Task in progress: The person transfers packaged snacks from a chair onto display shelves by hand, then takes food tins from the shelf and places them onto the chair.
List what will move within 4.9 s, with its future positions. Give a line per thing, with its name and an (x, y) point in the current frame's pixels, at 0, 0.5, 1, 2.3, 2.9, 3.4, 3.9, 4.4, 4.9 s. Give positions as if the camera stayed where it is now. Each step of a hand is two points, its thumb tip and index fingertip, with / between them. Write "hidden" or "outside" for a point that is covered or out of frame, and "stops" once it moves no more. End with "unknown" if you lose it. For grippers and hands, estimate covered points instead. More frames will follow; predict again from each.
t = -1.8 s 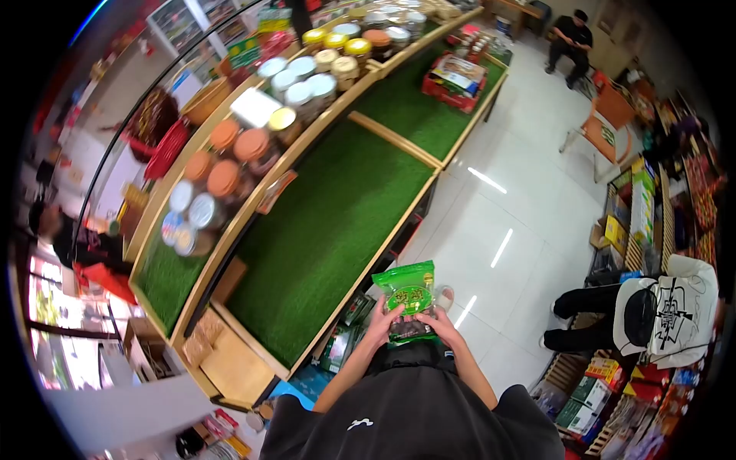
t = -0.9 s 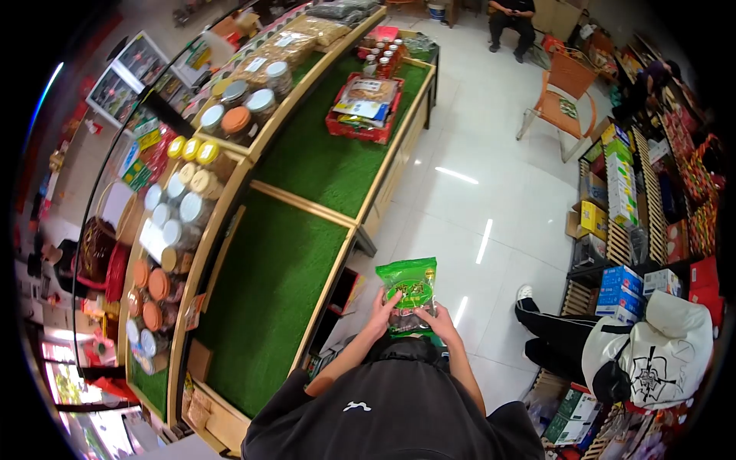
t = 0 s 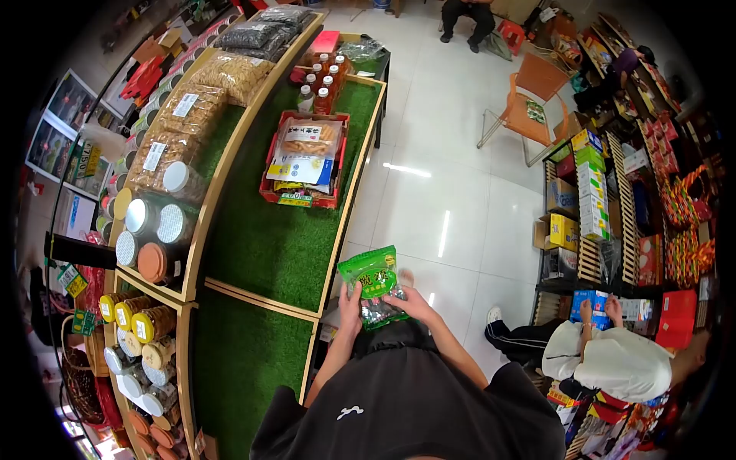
green snack bag: (373, 285) (375, 215) (365, 182) (296, 166) (296, 168) (296, 168) (296, 168) (296, 168) hidden
left hand: (359, 285)/(356, 276) (366, 211)/(356, 208) (354, 177)/(342, 182) (312, 163)/(287, 171) (347, 192)/(342, 195) (380, 276)/(375, 283) (450, 331)/(449, 328) (427, 384)/(426, 383) (430, 426)/(430, 424)
right hand: (387, 300)/(386, 294) (400, 215)/(398, 210) (392, 176)/(387, 173) (323, 157)/(317, 151) (392, 153)/(391, 159) (410, 167)/(414, 168) (349, 274)/(339, 269) (360, 307)/(361, 302) (326, 417)/(327, 413)

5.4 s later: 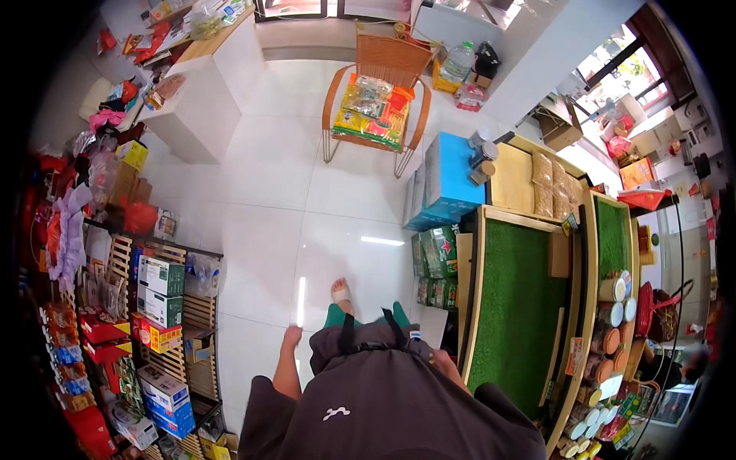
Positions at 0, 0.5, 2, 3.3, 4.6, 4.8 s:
large yellow rice cracker bag: (374, 114) (374, 114) (376, 113) (430, 97) (443, 319) (443, 348)
left hand: (303, 326)/(302, 328) (320, 240)/(317, 239) (362, 105)/(346, 103) (359, 96)/(348, 93) (470, 265)/(459, 275) (471, 292)/(462, 299)
right hand: (431, 346)/(428, 351) (412, 266)/(410, 268) (393, 129)/(398, 128) (424, 109)/(433, 113) (407, 303)/(399, 320) (416, 343)/(408, 355)

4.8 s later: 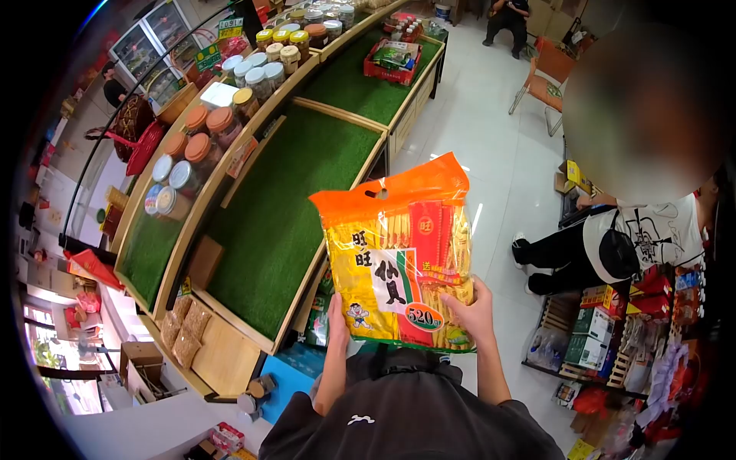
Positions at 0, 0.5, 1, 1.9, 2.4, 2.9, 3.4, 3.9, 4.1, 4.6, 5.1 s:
large yellow rice cracker bag: (397, 259) (358, 194) (387, 139) (391, 82) (370, 91) (363, 84) (365, 88) (361, 85) (354, 89) stops
left hand: (337, 296)/(346, 290) (318, 244)/(323, 242) (351, 184)/(352, 186) (373, 113)/(375, 118) (362, 114)/(364, 119) (363, 112)/(356, 118) (380, 107)/(373, 117) (370, 106)/(363, 115) (384, 112)/(378, 116) (424, 196)/(420, 201) (494, 272)/(489, 276)
right hand: (446, 295)/(454, 282) (400, 197)/(407, 188) (431, 134)/(435, 133) (426, 75)/(428, 70) (392, 76)/(390, 73) (385, 77)/(379, 69) (415, 78)/(415, 81) (408, 74)/(405, 76) (407, 74)/(406, 77) (399, 71)/(394, 77) (394, 188)/(395, 189)

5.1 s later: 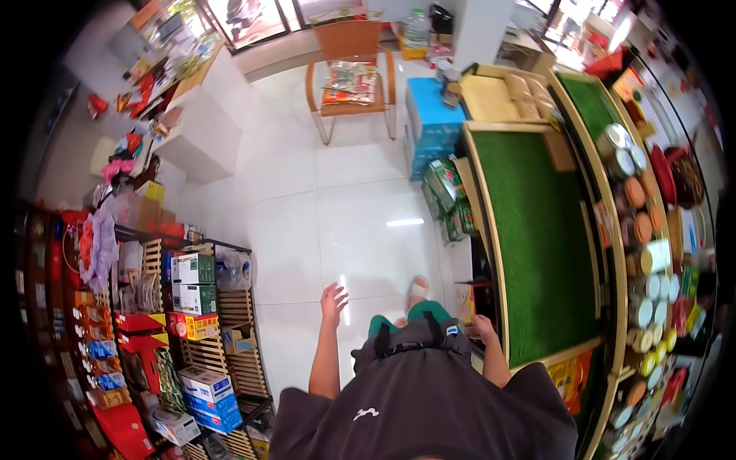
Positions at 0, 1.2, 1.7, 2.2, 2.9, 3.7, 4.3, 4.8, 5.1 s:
large orange-red snow cracker bag: (351, 86) (351, 86) (351, 86) (351, 86) (353, 82) (366, 58) (358, 59) (356, 68) (367, 96)
left hand: (333, 288)/(335, 285) (286, 182)/(287, 187) (305, 117)/(305, 121) (331, 79)/(318, 87) (329, 87)/(325, 89) (329, 84)/(324, 84) (337, 70)/(342, 79) (329, 55)/(341, 62) (341, 73)/(353, 80)
right hand: (472, 316)/(470, 318) (400, 164)/(402, 171) (374, 113)/(375, 119) (364, 89)/(372, 94) (359, 85)/(364, 87) (363, 63)/(372, 64) (349, 52)/(360, 54) (344, 75)/(355, 84) (353, 109)/(357, 123)

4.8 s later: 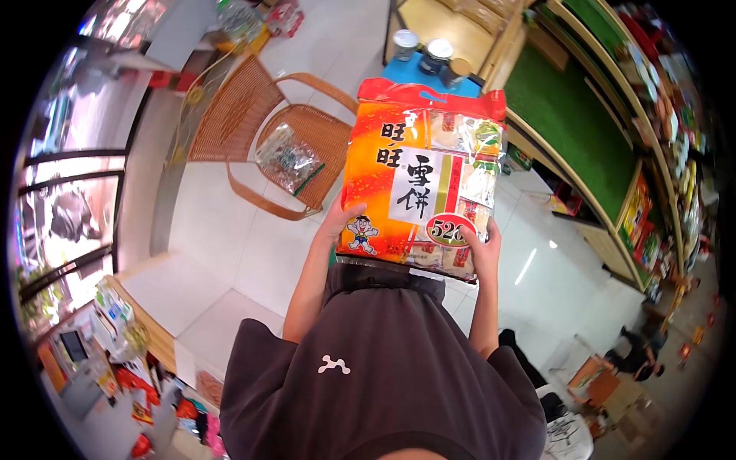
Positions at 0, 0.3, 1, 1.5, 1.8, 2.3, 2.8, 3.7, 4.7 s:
large orange-red snow cracker bag: (421, 182) (486, 210) (555, 290) (604, 271) (619, 261) (636, 264) (646, 249) (637, 220) (641, 205)
left hand: (366, 205)/(364, 183) (441, 220)/(438, 201) (558, 268)/(552, 258) (598, 244)/(592, 237) (615, 236)/(611, 229) (633, 246)/(630, 239) (642, 236)/(639, 228) (635, 215)/(629, 205) (605, 257)/(601, 252)
right hand: (466, 227)/(473, 216) (518, 253)/(516, 250) (544, 327)/(533, 330) (597, 309)/(592, 308) (605, 305)/(601, 301) (623, 303)/(620, 298) (640, 281)/(635, 278) (623, 269)/(618, 266) (620, 277)/(617, 276)

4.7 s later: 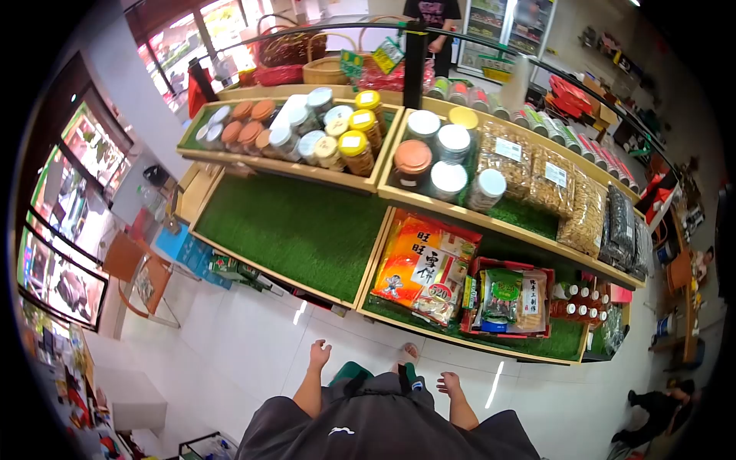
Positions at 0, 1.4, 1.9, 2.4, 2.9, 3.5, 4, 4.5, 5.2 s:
clear snack bag with green trim: (145, 286) (145, 286) (145, 286) (145, 286) (145, 286) (145, 286) (145, 286) (138, 284) (146, 266)
left hand: (331, 346)/(324, 340) (226, 395)/(230, 398) (208, 378)/(213, 383) (163, 330)/(166, 332) (154, 342)/(159, 347) (139, 296)/(139, 298) (143, 295)/(143, 297) (133, 288)/(134, 288) (138, 265)/(140, 264)
right hand: (442, 373)/(442, 373) (260, 312)/(265, 313) (256, 289)/(264, 291) (188, 283)/(194, 284) (185, 278)/(190, 278) (152, 261)/(156, 265) (143, 281)/(148, 280) (140, 281)/(144, 284) (140, 271)/(151, 271)

